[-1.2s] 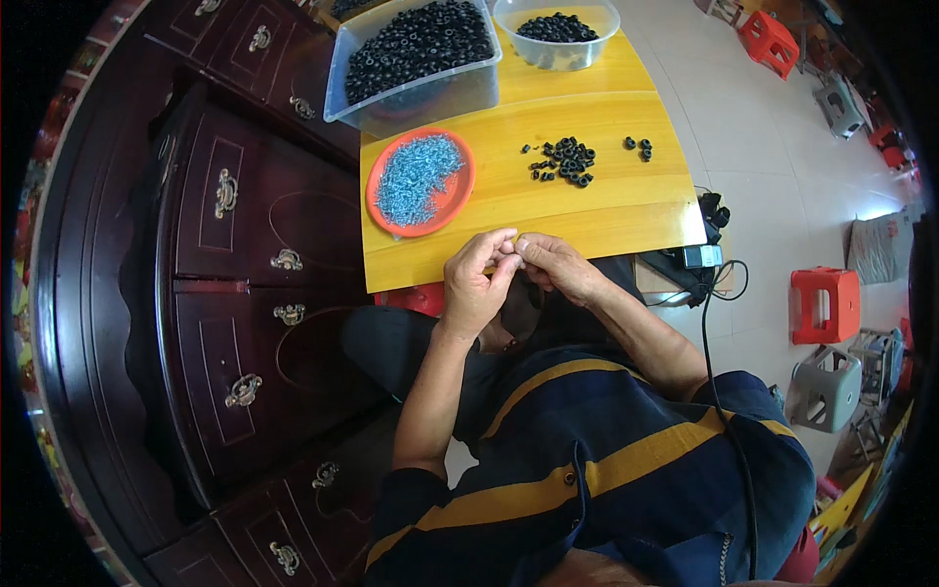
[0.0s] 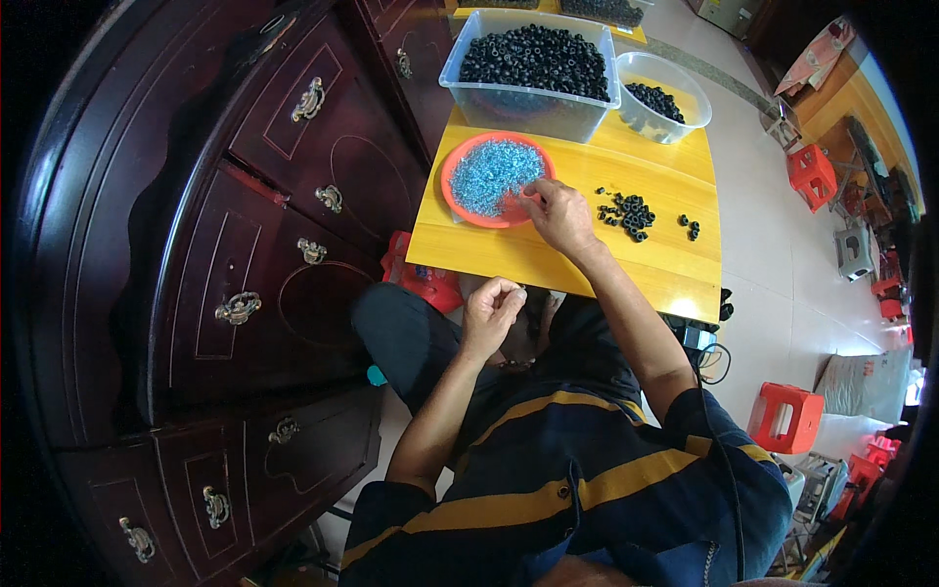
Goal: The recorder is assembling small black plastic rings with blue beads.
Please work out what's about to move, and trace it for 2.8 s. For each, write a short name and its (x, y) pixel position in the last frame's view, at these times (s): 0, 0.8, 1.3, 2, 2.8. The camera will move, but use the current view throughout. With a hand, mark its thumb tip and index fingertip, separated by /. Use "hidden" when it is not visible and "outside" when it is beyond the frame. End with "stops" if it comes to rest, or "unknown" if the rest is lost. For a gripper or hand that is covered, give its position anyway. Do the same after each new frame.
tiny blue bead: hidden hidden (581, 265) (601, 259) hidden
left hand: (520, 292)/(521, 298) (561, 282)/(561, 277) (575, 265)/(576, 263) (594, 259)/(594, 256) (600, 269)/(599, 265)
right hand: (525, 202)/(532, 195) (564, 276)/(561, 284) (604, 266)/(588, 264) (618, 260)/(602, 254) (611, 266)/(601, 263)

